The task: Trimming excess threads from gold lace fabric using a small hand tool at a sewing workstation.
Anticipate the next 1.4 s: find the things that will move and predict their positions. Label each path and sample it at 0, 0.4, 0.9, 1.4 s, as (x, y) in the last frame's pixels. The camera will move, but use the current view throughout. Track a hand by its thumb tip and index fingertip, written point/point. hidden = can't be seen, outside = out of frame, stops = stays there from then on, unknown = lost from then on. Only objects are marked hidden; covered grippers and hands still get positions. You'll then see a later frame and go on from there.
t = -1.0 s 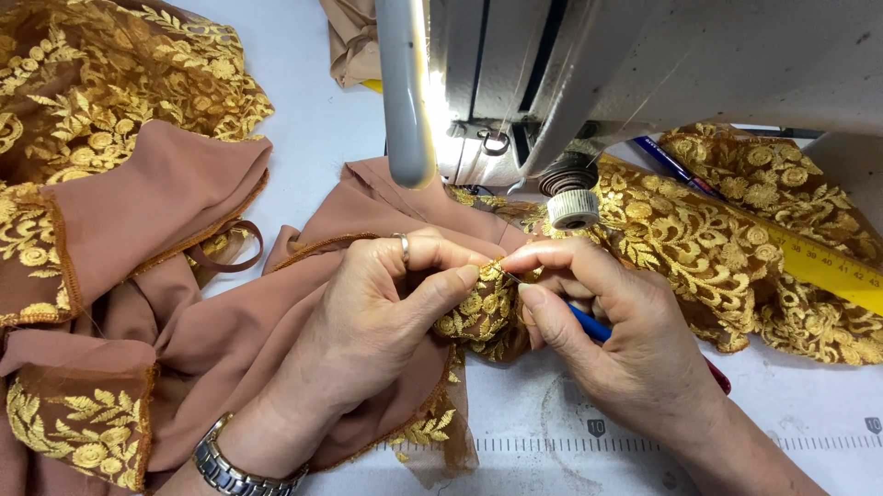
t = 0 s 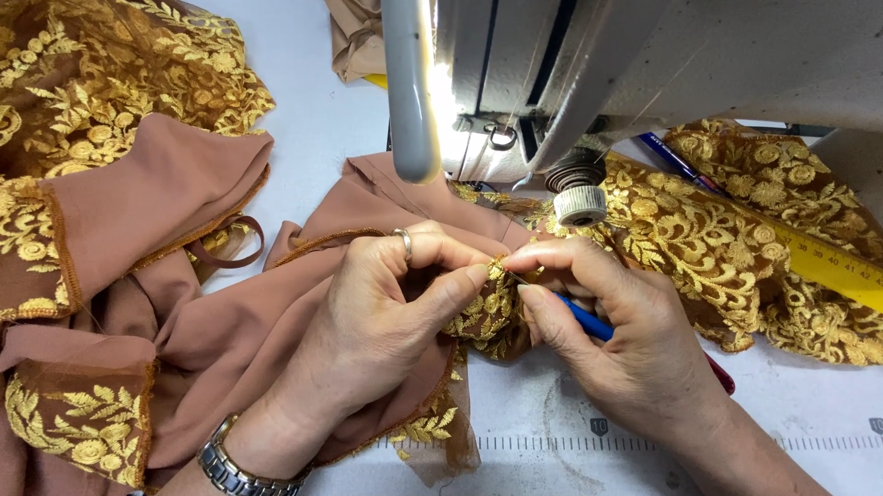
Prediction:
blue-handled thread trimming tool: (589, 321) (589, 321) (590, 323) (608, 327)
left hand: (485, 268)/(507, 277) (481, 268)/(494, 291) stops

